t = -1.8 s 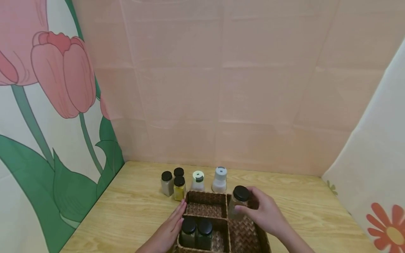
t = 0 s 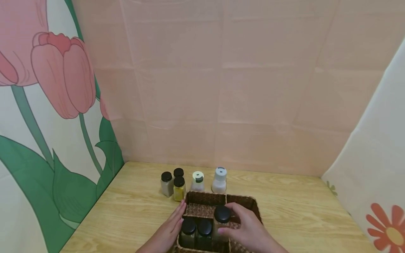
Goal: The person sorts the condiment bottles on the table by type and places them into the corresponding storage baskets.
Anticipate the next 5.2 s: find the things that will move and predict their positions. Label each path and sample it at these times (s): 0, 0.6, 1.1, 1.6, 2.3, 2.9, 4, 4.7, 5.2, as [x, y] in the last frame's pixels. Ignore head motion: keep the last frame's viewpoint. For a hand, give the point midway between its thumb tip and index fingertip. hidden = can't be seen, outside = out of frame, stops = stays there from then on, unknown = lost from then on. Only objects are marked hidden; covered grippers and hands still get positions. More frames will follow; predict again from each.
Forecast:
brown spice jar with black lid: [221, 224] [220, 229] [220, 233] [220, 234] stops
right hand: [229, 218] [227, 224] [226, 229] [226, 232] [226, 238] [225, 238] [233, 208] [242, 181] unknown

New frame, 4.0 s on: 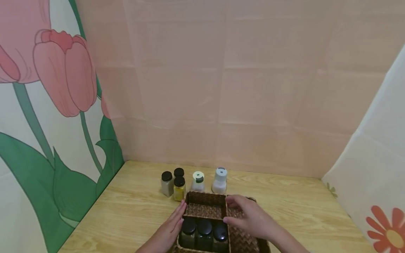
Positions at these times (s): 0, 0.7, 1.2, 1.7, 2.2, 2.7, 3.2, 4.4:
right hand: [234, 208] [242, 181] unknown

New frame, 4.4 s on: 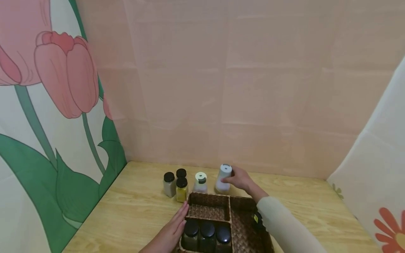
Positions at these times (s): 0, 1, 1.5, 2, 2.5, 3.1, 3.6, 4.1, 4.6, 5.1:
white shaker with pale blue cap: [224, 179] [229, 174] [232, 171] [235, 174] [238, 177] [242, 184] [246, 189] [248, 197] [247, 204] [249, 211]

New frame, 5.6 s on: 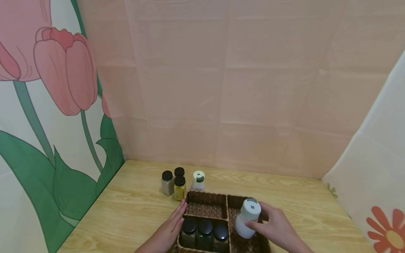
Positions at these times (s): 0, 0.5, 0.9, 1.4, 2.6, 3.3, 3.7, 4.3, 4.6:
white shaker with pale blue cap: [247, 218] [247, 226] [246, 230] [246, 234] stops
right hand: [256, 213] [254, 222] [253, 227] [253, 231] [252, 233] [242, 191] [232, 178] [222, 173] [218, 173]

